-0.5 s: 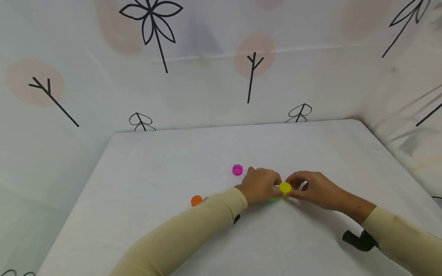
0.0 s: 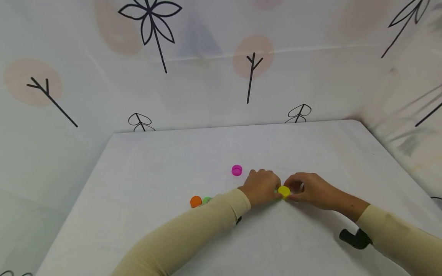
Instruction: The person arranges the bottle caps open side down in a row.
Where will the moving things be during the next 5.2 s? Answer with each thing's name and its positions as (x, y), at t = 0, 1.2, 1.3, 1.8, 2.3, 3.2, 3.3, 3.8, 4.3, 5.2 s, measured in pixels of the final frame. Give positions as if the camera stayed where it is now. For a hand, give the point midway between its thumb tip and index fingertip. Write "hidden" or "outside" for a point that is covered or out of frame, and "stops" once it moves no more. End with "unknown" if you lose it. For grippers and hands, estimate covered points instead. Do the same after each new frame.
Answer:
pink bottle cap: (237, 170) (237, 170) (237, 170) (237, 170) (237, 170) (241, 162) (242, 162) (242, 159) (245, 159) (287, 169)
left hand: (288, 195) (266, 173) (260, 170) (242, 168) (239, 171) (247, 165) (247, 164) (248, 160) (251, 162) (292, 174)
right hand: (293, 195) (290, 182) (284, 178) (258, 173) (247, 172) (250, 166) (251, 166) (249, 159) (253, 158) (295, 174)

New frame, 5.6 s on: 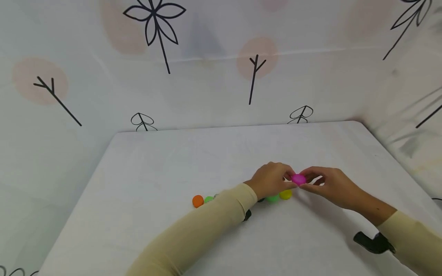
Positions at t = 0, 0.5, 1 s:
pink bottle cap: (298, 179) (299, 187) (299, 189)
left hand: (304, 184) (304, 190) (301, 194)
right hand: (306, 183) (306, 191) (306, 194)

